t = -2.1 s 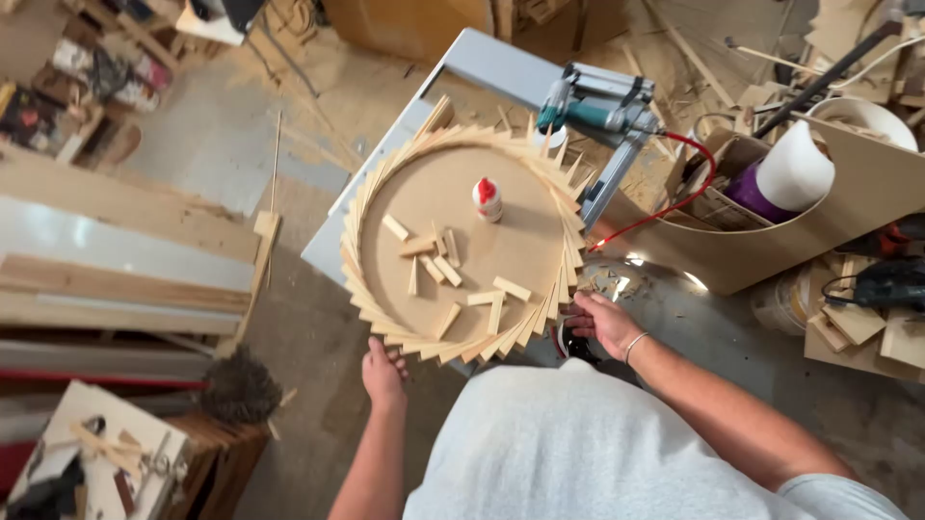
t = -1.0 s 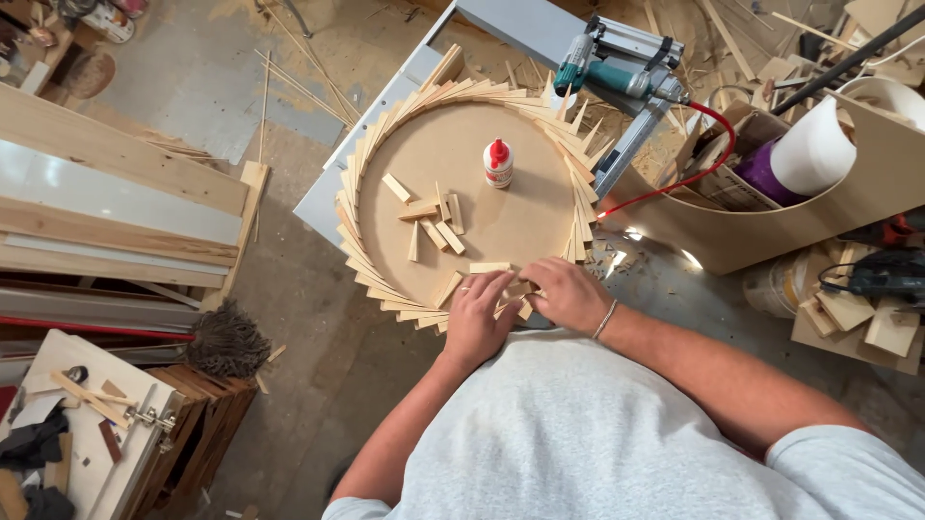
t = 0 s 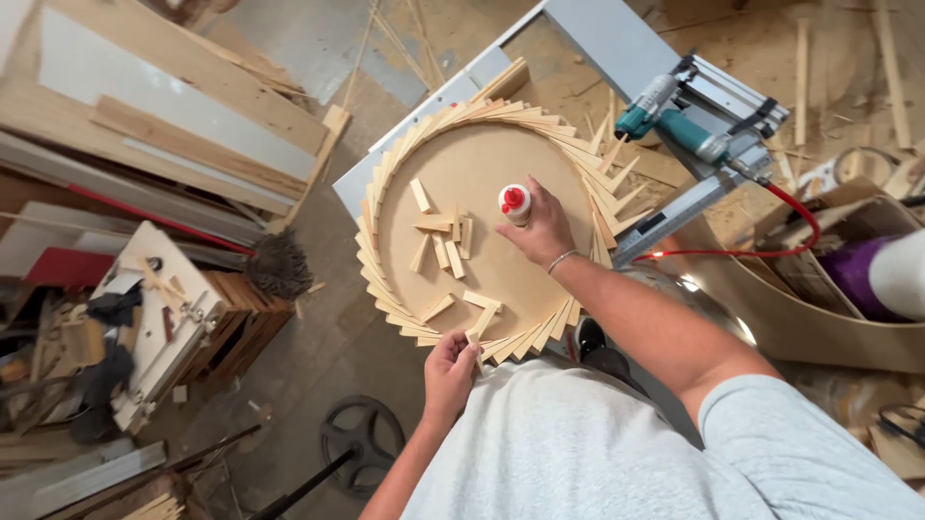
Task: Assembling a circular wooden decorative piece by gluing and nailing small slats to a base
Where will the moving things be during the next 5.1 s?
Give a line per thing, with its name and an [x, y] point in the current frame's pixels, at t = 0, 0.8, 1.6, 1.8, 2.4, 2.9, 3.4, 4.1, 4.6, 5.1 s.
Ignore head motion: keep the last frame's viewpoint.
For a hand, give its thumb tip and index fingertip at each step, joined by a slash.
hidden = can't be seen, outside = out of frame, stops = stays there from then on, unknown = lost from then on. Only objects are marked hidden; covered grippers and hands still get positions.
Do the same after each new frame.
white glue bottle with red nozzle: [515, 204] [736, 237] [797, 235] [731, 251] [673, 291] [670, 297] [668, 299] [674, 290] [676, 281] [681, 281]
small wooden wedge slats: [480, 325] [500, 319] hidden hidden hidden hidden hidden hidden hidden hidden
left hand: [474, 349]/[476, 339] [501, 320]/[501, 305] [559, 262]/[569, 244] [578, 242]/[585, 223] [582, 250]/[582, 222] stops
right hand: [497, 230]/[528, 176] [738, 278]/[753, 219] [831, 237]/[825, 219] [743, 249]/[743, 244] [659, 291]/[691, 292] [655, 300]/[686, 303] [653, 298]/[683, 301] [669, 294]/[691, 292] [673, 288]/[690, 281] [675, 282]/[693, 277]

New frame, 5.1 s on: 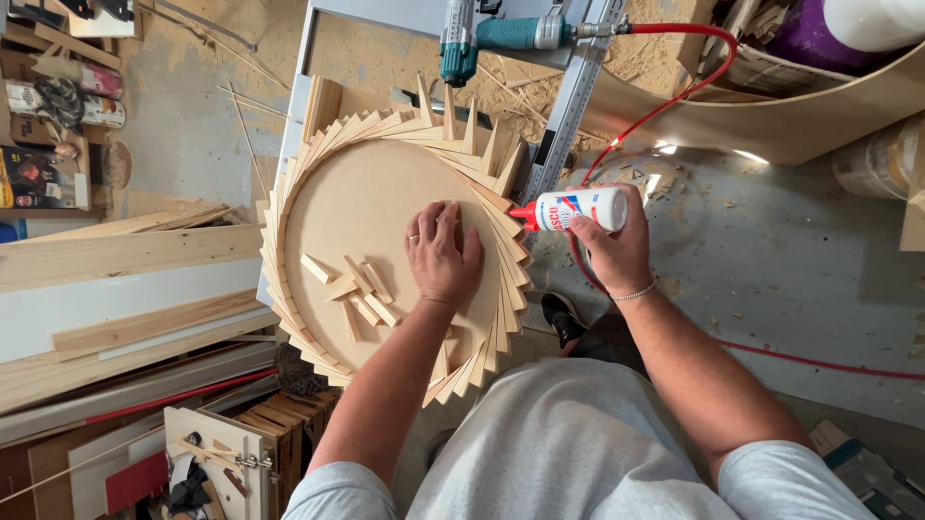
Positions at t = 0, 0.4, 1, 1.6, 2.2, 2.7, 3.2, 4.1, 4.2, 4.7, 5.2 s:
white glue bottle with red nozzle: [574, 211] [569, 216] [572, 213] [563, 219] [577, 205] [581, 206] [589, 224] [587, 225] [589, 228] [595, 228] [582, 269]
right hand: [570, 214]/[590, 193] [557, 228]/[587, 198] [562, 220]/[592, 196] [548, 230]/[581, 202] [581, 210]/[597, 192] [590, 207]/[602, 192] [600, 222]/[608, 208] [595, 228]/[606, 212] [599, 231]/[608, 213] [594, 237]/[614, 221] [571, 286]/[606, 258]

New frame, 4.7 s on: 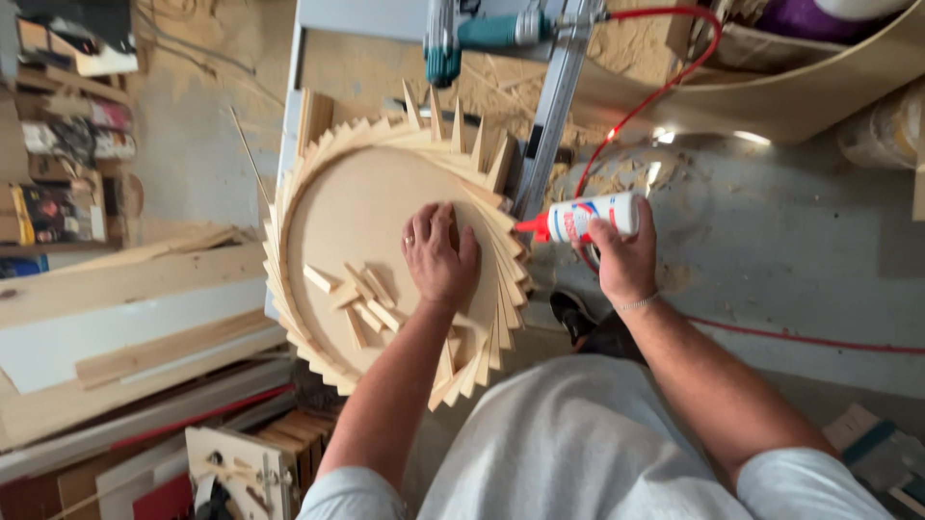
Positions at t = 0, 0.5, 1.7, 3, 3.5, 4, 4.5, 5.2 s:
white glue bottle with red nozzle: [587, 218] [575, 259] [576, 250] [589, 259] [592, 271] [585, 277] [584, 280] [565, 302]
right hand: [585, 227]/[605, 210] [566, 277]/[598, 247] [585, 263]/[608, 236] [600, 262]/[611, 244] [599, 278]/[618, 260] [588, 287]/[608, 268] [586, 289]/[609, 270] [555, 319]/[583, 290]

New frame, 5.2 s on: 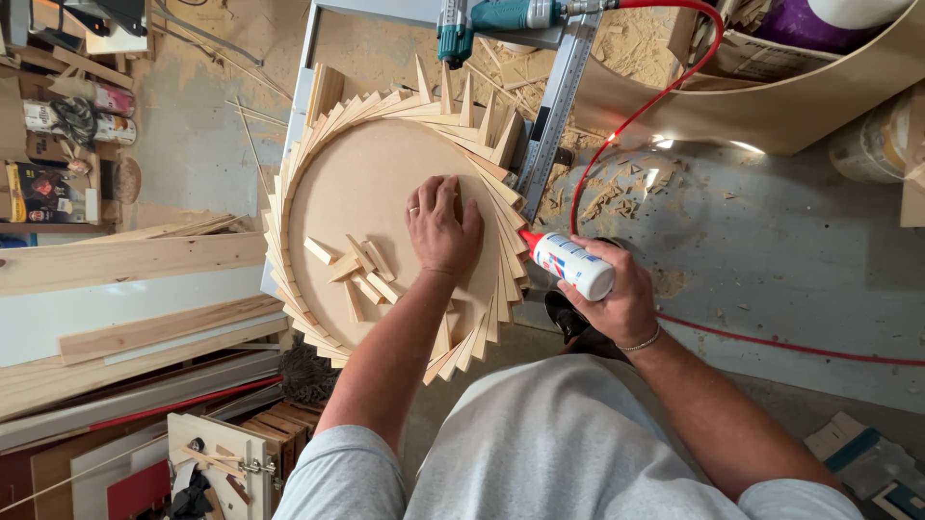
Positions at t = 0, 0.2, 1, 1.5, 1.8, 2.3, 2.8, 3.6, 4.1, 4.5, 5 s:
white glue bottle with red nozzle: [568, 263] [577, 253] [582, 222] [557, 234] [559, 233] [596, 212] [602, 256] [590, 258] [588, 256] [584, 275] [571, 292]
right hand: [558, 280]/[586, 250] [572, 264]/[601, 236] [585, 231]/[612, 212] [544, 252]/[572, 218] [548, 248]/[578, 214] [611, 210]/[615, 203] [621, 257]/[627, 242] [595, 260]/[610, 244] [592, 259]/[611, 241] [583, 287]/[608, 260] [573, 313]/[585, 280]

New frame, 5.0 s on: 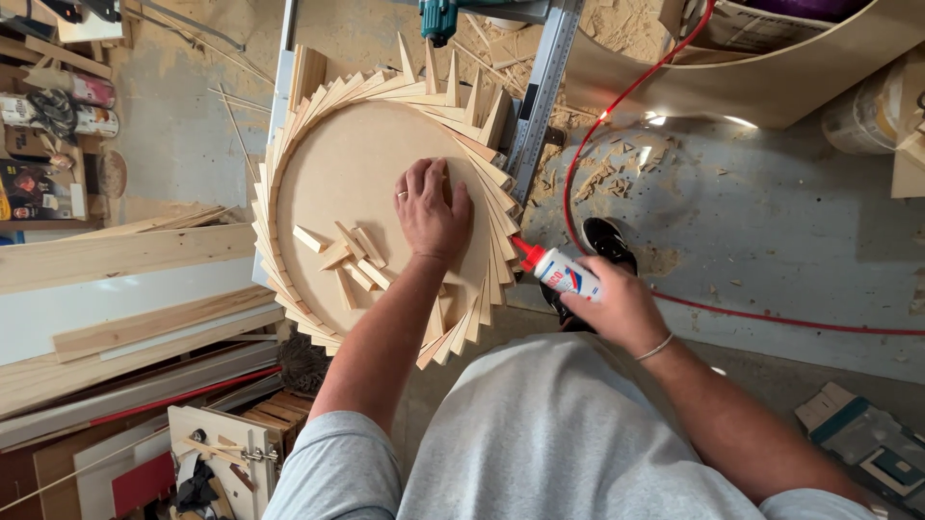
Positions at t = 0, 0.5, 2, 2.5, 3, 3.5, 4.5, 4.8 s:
white glue bottle with red nozzle: [562, 273] [560, 282] [564, 283] [585, 288] [571, 289] [571, 289] [571, 298] [568, 299]
right hand: [565, 294]/[576, 260] [557, 297]/[574, 271] [566, 299]/[574, 278] [588, 316]/[589, 275] [576, 306]/[580, 269] [575, 305]/[578, 267] [569, 309]/[577, 287] [567, 312]/[576, 293]

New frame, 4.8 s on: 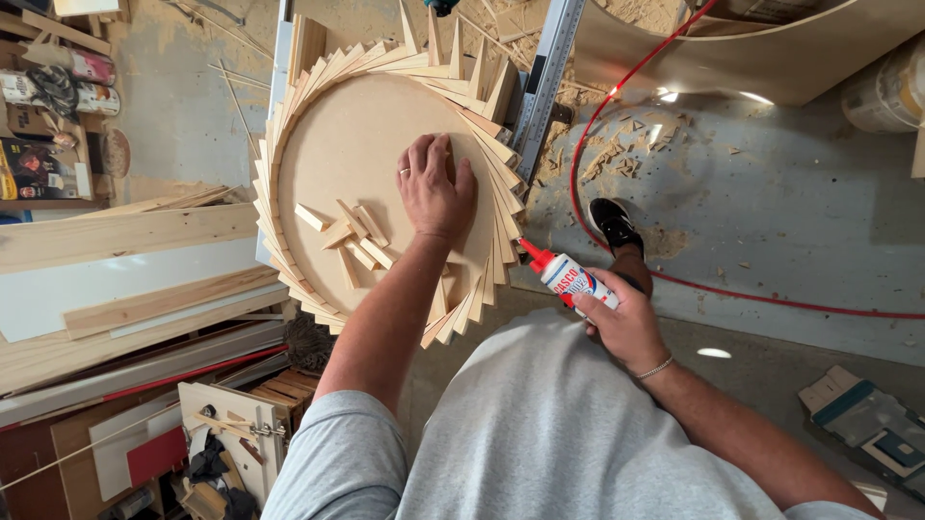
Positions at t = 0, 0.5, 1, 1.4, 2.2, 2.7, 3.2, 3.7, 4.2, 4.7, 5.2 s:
white glue bottle with red nozzle: [574, 280] [565, 273] [559, 274] [558, 272] [558, 267] [614, 237] [566, 244] [574, 237] [565, 219] [556, 220] [553, 219]
right hand: [572, 293]/[582, 273] [569, 290]/[582, 260] [573, 292]/[559, 268] [571, 289]/[569, 263] [577, 285]/[561, 260] [625, 251]/[633, 221] [576, 261]/[579, 227] [590, 258]/[583, 229] [574, 236]/[575, 202] [575, 233]/[554, 211] [571, 234]/[549, 214]

